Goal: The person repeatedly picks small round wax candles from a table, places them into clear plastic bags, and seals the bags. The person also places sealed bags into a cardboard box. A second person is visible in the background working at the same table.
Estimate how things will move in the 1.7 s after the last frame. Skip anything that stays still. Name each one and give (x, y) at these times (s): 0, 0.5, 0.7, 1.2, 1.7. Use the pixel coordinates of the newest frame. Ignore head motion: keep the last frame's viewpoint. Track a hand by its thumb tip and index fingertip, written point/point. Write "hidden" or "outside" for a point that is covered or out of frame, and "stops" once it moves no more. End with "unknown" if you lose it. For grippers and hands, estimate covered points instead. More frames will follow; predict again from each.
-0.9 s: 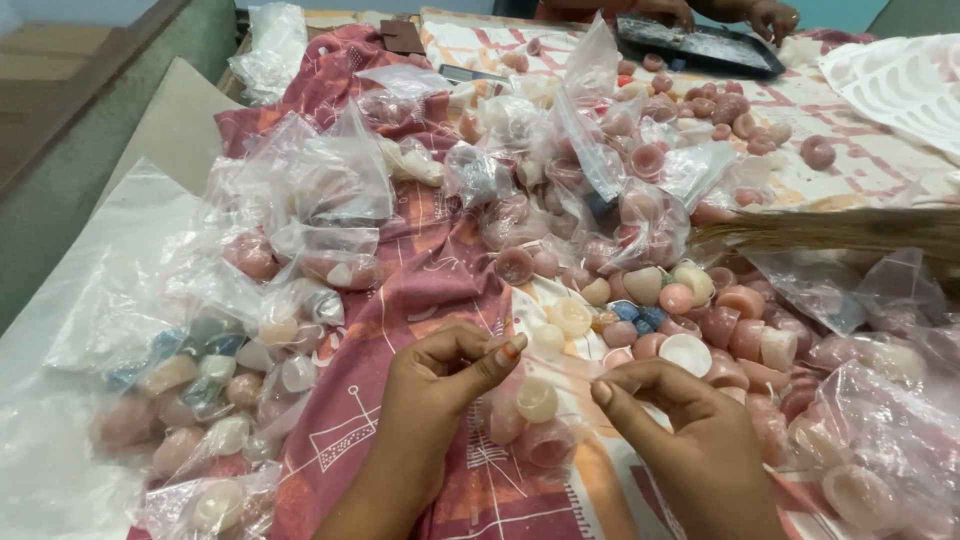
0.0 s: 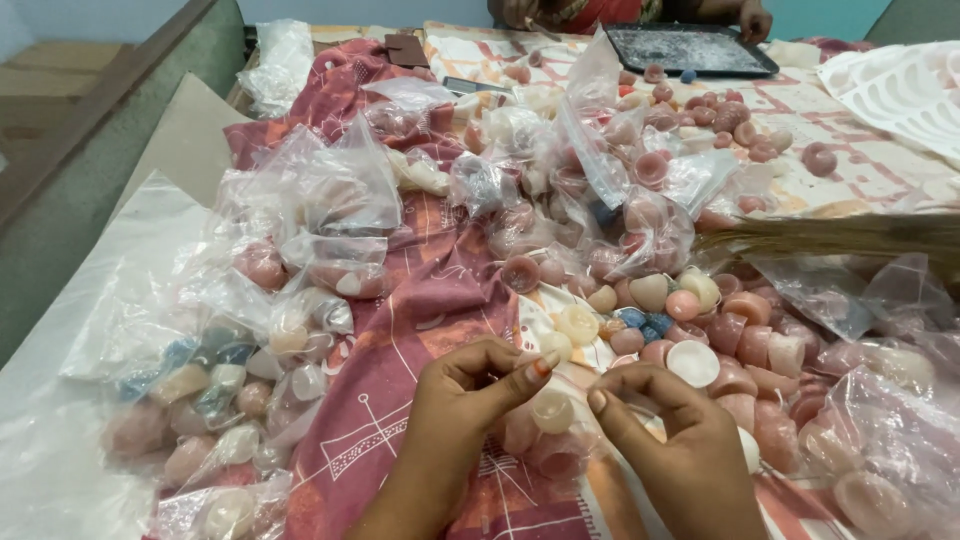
left hand: (539, 364)/(538, 373) (558, 362)/(559, 361) (559, 363)/(551, 372) (556, 363)/(545, 379) (562, 365)/(555, 374)

